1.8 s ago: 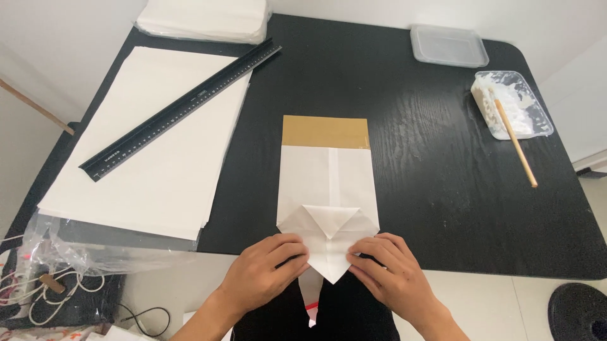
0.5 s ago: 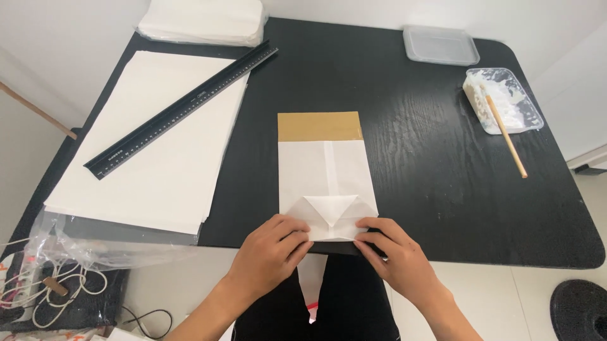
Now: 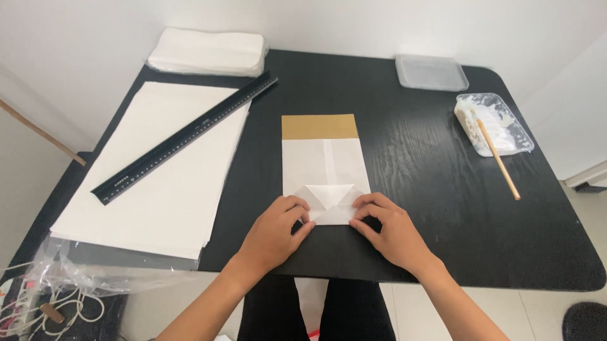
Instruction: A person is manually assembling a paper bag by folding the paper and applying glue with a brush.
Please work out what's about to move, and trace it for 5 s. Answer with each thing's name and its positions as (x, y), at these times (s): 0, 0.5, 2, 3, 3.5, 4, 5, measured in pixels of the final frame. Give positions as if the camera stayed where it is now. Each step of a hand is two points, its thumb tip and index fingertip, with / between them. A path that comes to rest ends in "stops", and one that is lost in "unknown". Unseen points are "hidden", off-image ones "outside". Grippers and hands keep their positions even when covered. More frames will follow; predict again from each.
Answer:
white paper bag with brown band: (325, 170) (323, 153) stops
wooden-handled glue brush: (497, 155) (497, 155) (497, 155) (497, 155) (541, 116) (553, 108) (562, 116)
left hand: (312, 224)/(305, 225) (316, 200)/(306, 204) (310, 187)/(327, 176) (310, 203)/(307, 204) stops
right hand: (354, 223)/(355, 221) (350, 196)/(352, 198) (341, 208)/(335, 196) (476, 194)/(509, 171) (548, 116)/(542, 120) (544, 106)/(541, 113) (552, 114)/(540, 127)

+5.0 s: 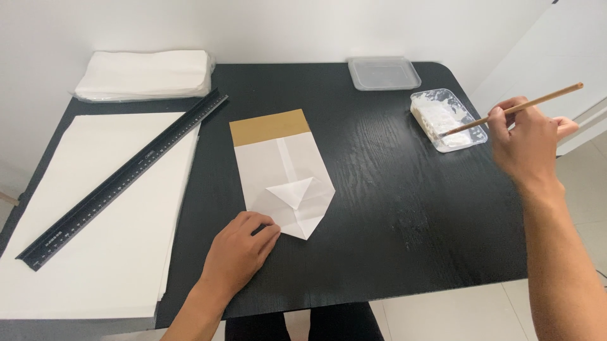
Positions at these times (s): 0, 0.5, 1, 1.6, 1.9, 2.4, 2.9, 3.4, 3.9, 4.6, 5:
wooden-handled glue brush: (507, 112) (512, 110) (527, 98) (494, 94) (492, 98) (503, 101) (508, 108) (440, 205) (417, 241) (416, 251) (419, 247)
right hand: (499, 109)/(490, 122) (504, 108)/(491, 126) (526, 93)/(510, 103) (484, 89)/(481, 101) (485, 95)/(478, 107) (497, 96)/(490, 110) (568, 101)/(555, 110) (466, 201)/(455, 205) (429, 239)/(418, 238) (424, 252)/(414, 248) (423, 247)/(414, 242)

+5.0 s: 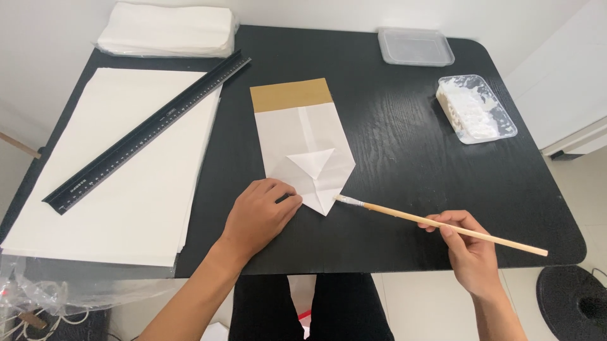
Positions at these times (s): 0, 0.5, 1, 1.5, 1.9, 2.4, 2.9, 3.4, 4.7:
right hand: (443, 226)/(434, 221) (441, 229)/(430, 226) (445, 233)/(439, 224) (438, 231)/(436, 238) (437, 228)/(436, 236) (435, 228)/(434, 235) (434, 226)/(429, 228) (436, 225)/(433, 228) (429, 231)/(424, 227)

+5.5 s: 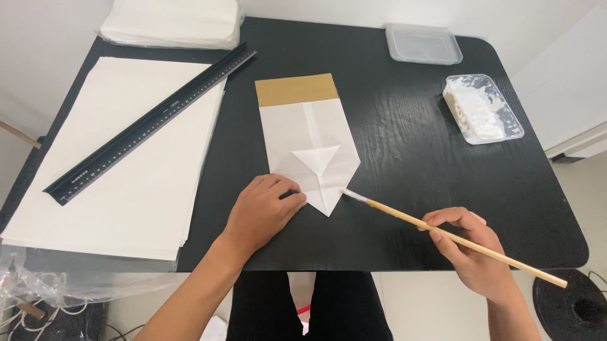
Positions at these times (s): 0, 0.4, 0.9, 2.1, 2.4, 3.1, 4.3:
wooden-handled glue brush: (451, 237) (453, 236) (454, 237) (473, 215) (481, 169) (404, 141) (392, 165)
left hand: (302, 196)/(298, 202) (301, 197)/(298, 202) (301, 197)/(298, 202) (300, 196)/(295, 200) (283, 192)/(289, 189) (274, 190)/(284, 183) (271, 188)/(282, 182)
right hand: (432, 232)/(428, 226) (432, 231)/(427, 225) (430, 230)/(427, 225) (469, 209)/(453, 203) (470, 169)/(466, 167) (367, 154)/(357, 152) (351, 177)/(339, 172)

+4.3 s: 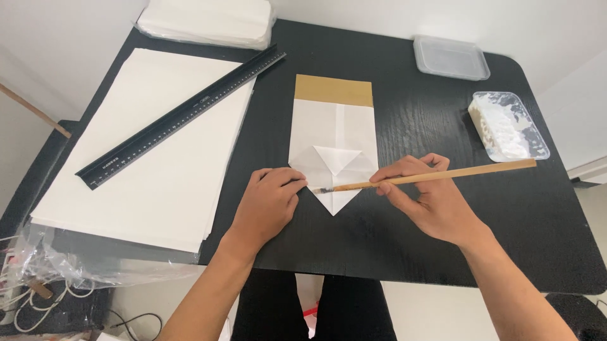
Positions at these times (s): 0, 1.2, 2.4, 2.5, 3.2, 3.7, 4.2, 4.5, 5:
wooden-handled glue brush: (424, 177) (437, 174) (438, 183) (428, 184) (418, 197) (412, 197) (425, 198) (427, 210) (412, 210)
right hand: (381, 186)/(369, 180) (383, 186)/(377, 180) (375, 188)/(372, 184) (368, 187)/(368, 184) (364, 197)/(362, 196) (360, 196)/(358, 195) (366, 193)/(366, 193) (368, 205)/(369, 206) (358, 201)/(360, 200)

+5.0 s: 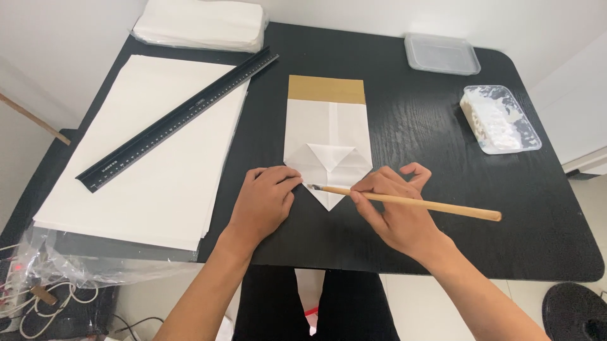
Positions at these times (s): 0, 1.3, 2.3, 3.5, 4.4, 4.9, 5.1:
wooden-handled glue brush: (402, 201) (456, 253) (470, 230) (438, 230) (412, 224) (453, 258) (470, 262)
right hand: (349, 194)/(351, 193) (400, 225)/(399, 233) (410, 201)/(412, 210) (370, 209)/(375, 207) (362, 204)/(363, 209) (387, 227)/(389, 234) (400, 221)/(402, 229)

